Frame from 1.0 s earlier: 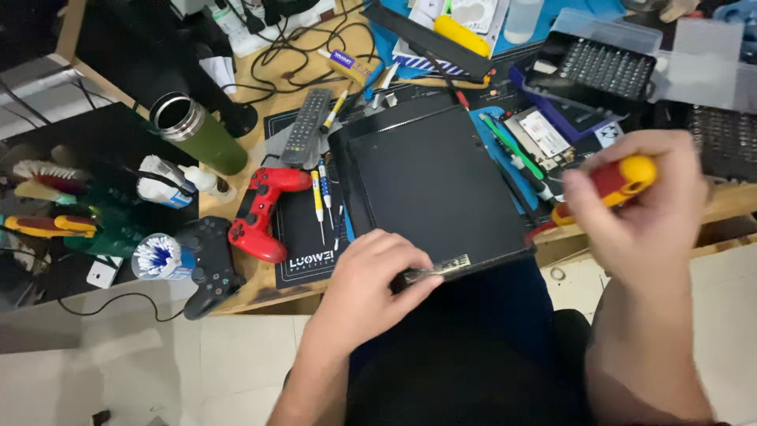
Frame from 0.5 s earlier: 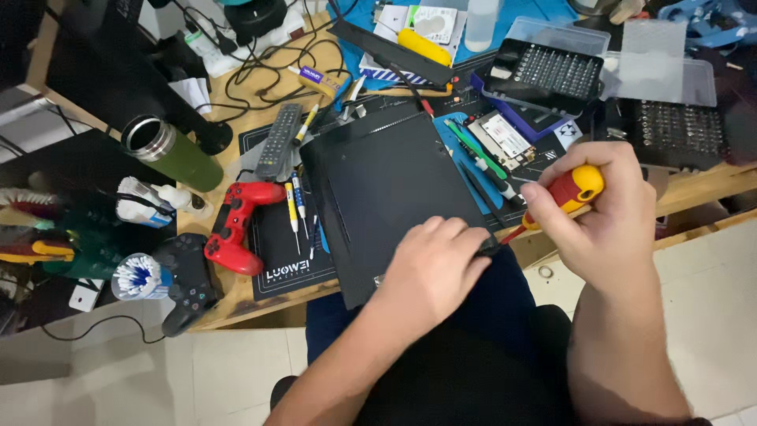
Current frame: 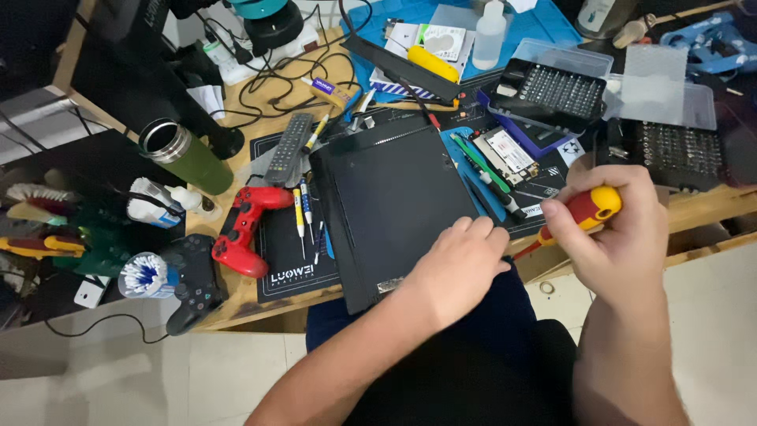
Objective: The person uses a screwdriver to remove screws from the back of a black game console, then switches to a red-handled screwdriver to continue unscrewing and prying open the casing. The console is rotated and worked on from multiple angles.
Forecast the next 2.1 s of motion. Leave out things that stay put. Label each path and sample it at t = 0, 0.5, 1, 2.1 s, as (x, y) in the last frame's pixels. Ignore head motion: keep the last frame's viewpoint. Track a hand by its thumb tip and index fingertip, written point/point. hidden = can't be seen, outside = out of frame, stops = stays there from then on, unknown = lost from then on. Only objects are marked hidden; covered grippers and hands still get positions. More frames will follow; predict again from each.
left hand: (508, 267)/(496, 252) (506, 264)/(496, 256) (504, 265)/(494, 258) (503, 267)/(485, 262)

